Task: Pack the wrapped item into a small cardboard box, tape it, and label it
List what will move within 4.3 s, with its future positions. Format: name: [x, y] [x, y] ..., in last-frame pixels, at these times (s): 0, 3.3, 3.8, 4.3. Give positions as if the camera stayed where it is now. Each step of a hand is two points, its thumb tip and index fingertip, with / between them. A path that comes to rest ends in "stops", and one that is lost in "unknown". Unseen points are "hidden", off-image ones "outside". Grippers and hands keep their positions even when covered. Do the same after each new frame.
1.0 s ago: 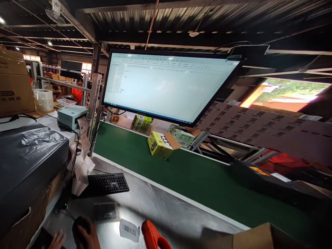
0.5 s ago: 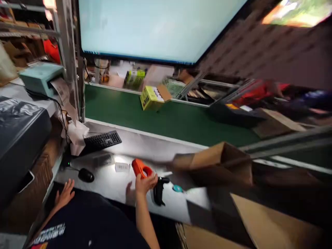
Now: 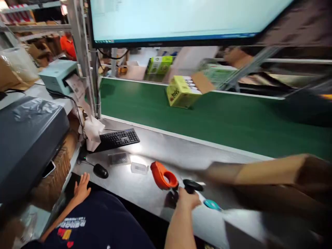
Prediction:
black handheld barcode scanner: [191, 187] hidden hidden [146, 179]
right hand: [181, 178]/[185, 180] [112, 176]/[114, 168] unknown

